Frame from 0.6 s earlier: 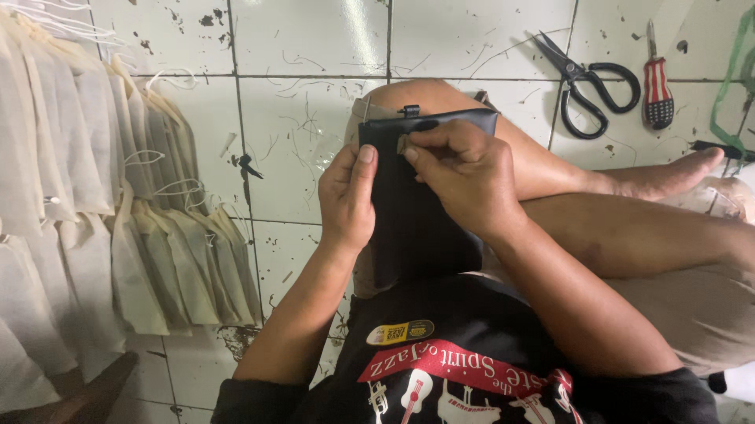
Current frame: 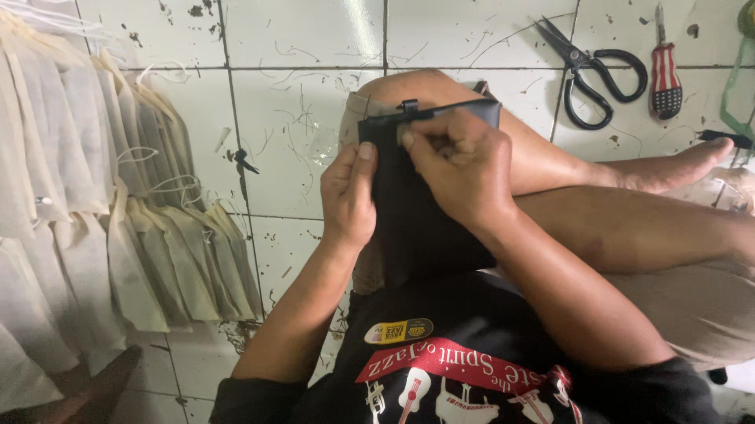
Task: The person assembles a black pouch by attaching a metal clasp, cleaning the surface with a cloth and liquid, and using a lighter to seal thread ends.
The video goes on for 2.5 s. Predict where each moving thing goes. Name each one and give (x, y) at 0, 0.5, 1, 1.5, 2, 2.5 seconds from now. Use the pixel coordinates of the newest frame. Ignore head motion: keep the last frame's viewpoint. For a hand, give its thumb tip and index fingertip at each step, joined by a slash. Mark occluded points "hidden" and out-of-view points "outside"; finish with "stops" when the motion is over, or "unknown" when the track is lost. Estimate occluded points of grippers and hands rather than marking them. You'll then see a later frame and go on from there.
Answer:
left hand: (364, 155)/(381, 177) (362, 147)/(383, 175) (358, 150)/(379, 175) (369, 156)/(370, 188) (352, 154)/(352, 184) (352, 144)/(356, 171)
right hand: (413, 144)/(414, 137) (411, 134)/(412, 124) (410, 132)/(414, 121) (408, 137)/(407, 135) (566, 59)/(588, 48) (481, 110)/(485, 93)

